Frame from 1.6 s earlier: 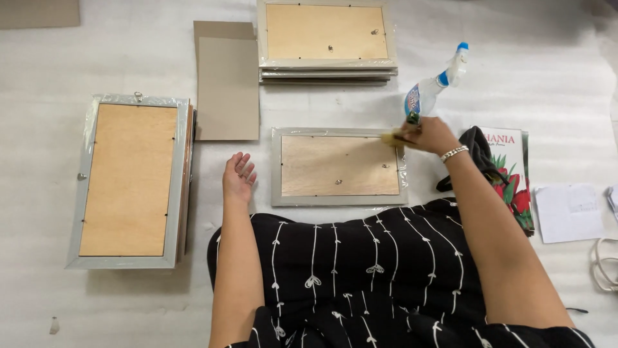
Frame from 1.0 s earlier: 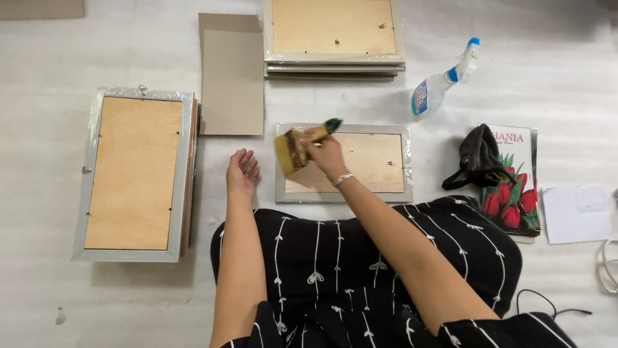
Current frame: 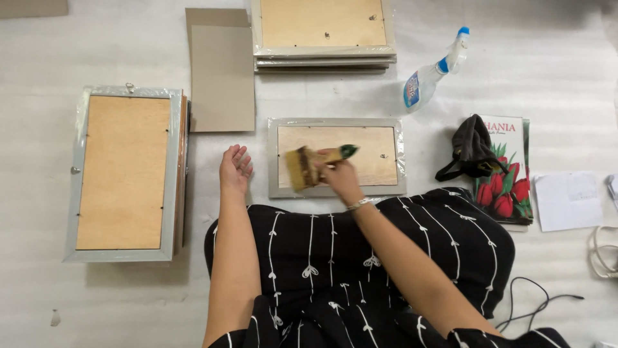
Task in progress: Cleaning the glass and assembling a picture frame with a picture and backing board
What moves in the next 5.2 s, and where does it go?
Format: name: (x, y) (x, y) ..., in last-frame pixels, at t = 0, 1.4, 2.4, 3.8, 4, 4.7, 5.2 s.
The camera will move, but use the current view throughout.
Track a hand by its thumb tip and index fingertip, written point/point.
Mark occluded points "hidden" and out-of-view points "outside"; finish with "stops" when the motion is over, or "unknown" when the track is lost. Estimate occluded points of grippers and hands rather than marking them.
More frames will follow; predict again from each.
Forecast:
wide wooden paintbrush with green tip: (315, 163) (397, 166) (434, 170) (354, 158) (360, 105) (307, 154) (295, 140)
right hand: (314, 162)/(320, 153) (398, 172)/(398, 156) (429, 174)/(434, 170) (352, 158)/(348, 149) (358, 114)/(357, 104) (304, 152)/(302, 143) (289, 140)/(292, 132)

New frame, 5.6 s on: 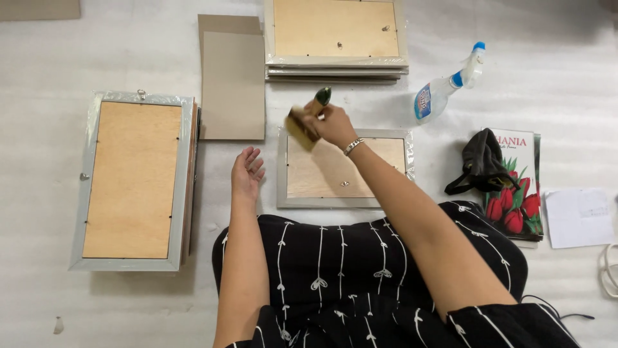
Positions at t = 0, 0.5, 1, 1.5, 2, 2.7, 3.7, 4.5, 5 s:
wide wooden paintbrush with green tip: (307, 120) (370, 137) (390, 144) (300, 166) (439, 166) (320, 186) (424, 125) (353, 174) (331, 178)
right hand: (300, 120)/(308, 115) (373, 132)/(379, 127) (388, 148)/(394, 137) (297, 167)/(299, 156) (433, 165)/(441, 167) (319, 187)/(324, 184) (421, 130)/(422, 119) (355, 170)/(349, 160) (330, 172)/(324, 163)

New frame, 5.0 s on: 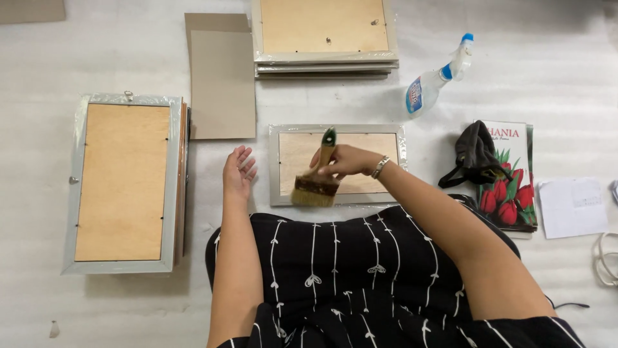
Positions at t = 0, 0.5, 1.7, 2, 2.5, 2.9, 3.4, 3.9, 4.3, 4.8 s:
wide wooden paintbrush with green tip: (319, 177) (297, 167) (307, 134) (407, 138) (294, 161) (417, 155) (303, 180) (439, 163) (453, 131) (441, 141)
left hand: (235, 149)/(242, 147) (235, 150)/(243, 147) (236, 149)/(244, 146) (238, 148)/(245, 146) (238, 147)/(245, 146) (240, 147)/(247, 144) (239, 146)/(246, 144) (240, 146)/(247, 144) (240, 146)/(246, 146) (267, 154)/(264, 149)
right hand: (318, 171)/(312, 162) (299, 163)/(295, 153) (307, 127)/(312, 120) (410, 133)/(416, 127) (294, 157)/(297, 147) (420, 151)/(425, 143) (298, 175)/(303, 165) (441, 160)/(449, 156) (447, 141)/(445, 132) (434, 159)/(427, 153)

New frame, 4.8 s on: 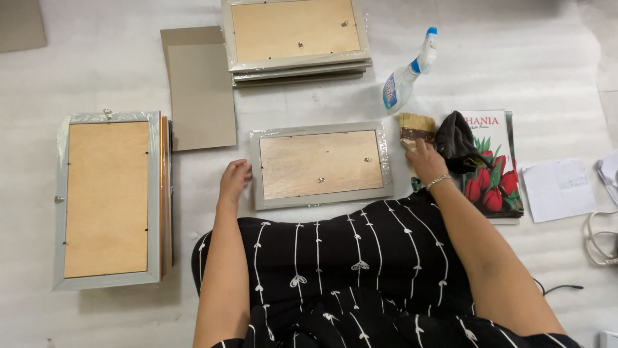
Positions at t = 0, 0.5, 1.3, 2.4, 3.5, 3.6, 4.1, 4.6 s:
gold picture frame with wooden backing: (321, 164) (315, 162) (319, 140) (325, 177) (316, 164) (315, 164) stops
left hand: (248, 165)/(247, 161) (259, 175)/(248, 162) (249, 165)/(234, 140) (246, 176)/(240, 175) (257, 178)/(242, 162) (255, 178)/(241, 161) (250, 176)/(238, 165) (247, 178)/(243, 172)
right hand: (417, 157)/(410, 152) (366, 157)/(381, 143) (389, 144)/(398, 125) (390, 163)/(392, 159) (376, 160)/(379, 157) (374, 160)/(379, 157) (377, 163)/(382, 160) (378, 162)/(377, 157)

